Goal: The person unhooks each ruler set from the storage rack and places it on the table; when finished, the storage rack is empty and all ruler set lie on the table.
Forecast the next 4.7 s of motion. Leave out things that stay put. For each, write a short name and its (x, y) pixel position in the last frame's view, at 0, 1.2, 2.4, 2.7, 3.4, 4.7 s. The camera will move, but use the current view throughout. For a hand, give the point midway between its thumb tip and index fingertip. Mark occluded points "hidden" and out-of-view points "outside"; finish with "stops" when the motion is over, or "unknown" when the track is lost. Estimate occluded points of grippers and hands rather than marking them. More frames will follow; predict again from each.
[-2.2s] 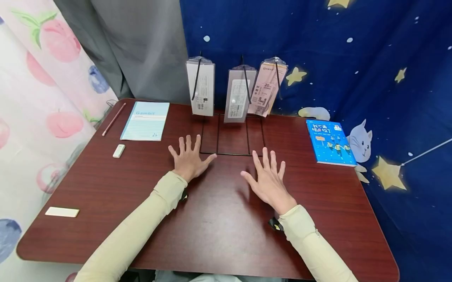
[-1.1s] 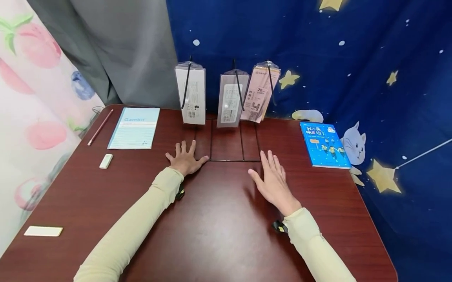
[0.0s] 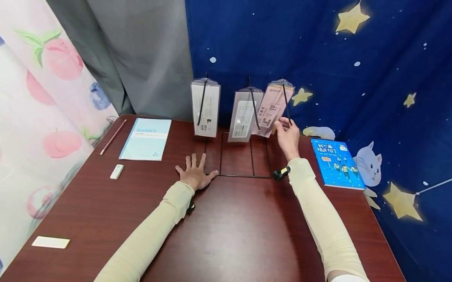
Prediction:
pink ruler set pack: (273, 109) (274, 114) (275, 125) (274, 128) (275, 134) (277, 148)
right hand: (275, 120) (278, 119) (281, 130) (280, 133) (281, 138) (283, 151)

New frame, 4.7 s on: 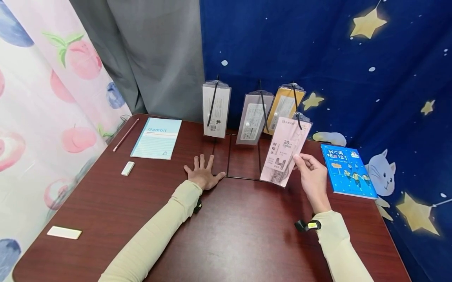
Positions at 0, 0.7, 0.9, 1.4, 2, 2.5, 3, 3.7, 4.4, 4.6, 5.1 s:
pink ruler set pack: (285, 151) (284, 161) (285, 164) (288, 169) (303, 180) (320, 199) (330, 214) (329, 223) (330, 224) (330, 225) (324, 226)
right hand: (292, 155) (292, 165) (293, 168) (295, 172) (313, 183) (330, 199) (339, 213) (337, 219) (339, 221) (340, 221) (341, 216)

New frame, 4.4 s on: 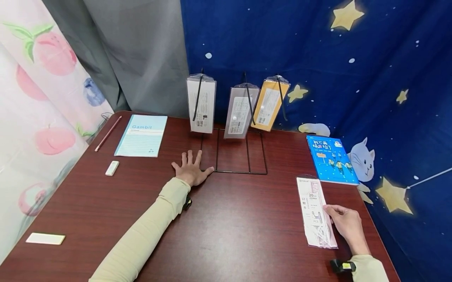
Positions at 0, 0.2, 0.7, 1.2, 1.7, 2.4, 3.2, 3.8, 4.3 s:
right hand: (325, 208) (325, 209) (327, 204) (308, 177) (290, 155) (281, 136) (275, 113) stops

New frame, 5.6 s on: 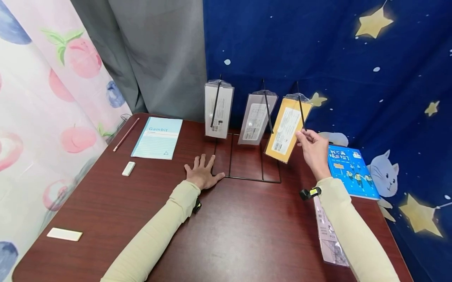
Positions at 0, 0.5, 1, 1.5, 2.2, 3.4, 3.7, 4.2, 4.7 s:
yellow ruler set pack: (287, 129) (289, 134) (289, 140) (288, 146) (289, 154) (293, 168) (294, 172) (304, 183) (303, 205)
right hand: (294, 131) (294, 135) (295, 142) (294, 149) (296, 157) (301, 168) (303, 172) (316, 181) (314, 199)

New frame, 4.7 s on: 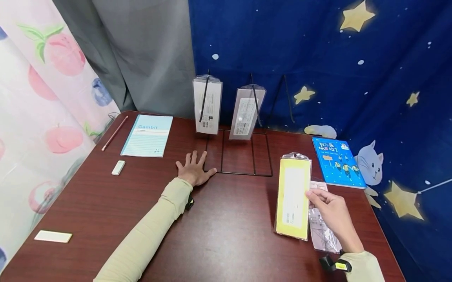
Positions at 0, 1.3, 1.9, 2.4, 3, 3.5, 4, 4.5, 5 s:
yellow ruler set pack: (293, 197) (292, 213) (293, 215) stops
right hand: (304, 191) (300, 205) (300, 207) (299, 209) (297, 192) (281, 170) (267, 150) (260, 128) (253, 114)

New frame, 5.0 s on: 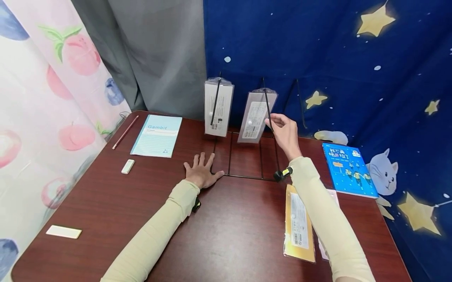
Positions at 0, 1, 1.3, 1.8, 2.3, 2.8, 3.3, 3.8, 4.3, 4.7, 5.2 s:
translucent grey ruler set pack: (256, 117) (256, 123) (257, 128) (258, 131) (259, 137) (258, 141) (258, 148) (259, 154) (260, 158) (261, 162) (262, 165)
right hand: (263, 117) (262, 124) (263, 127) (264, 131) (265, 136) (264, 141) (266, 149) (266, 154) (268, 159) (269, 163) (270, 165)

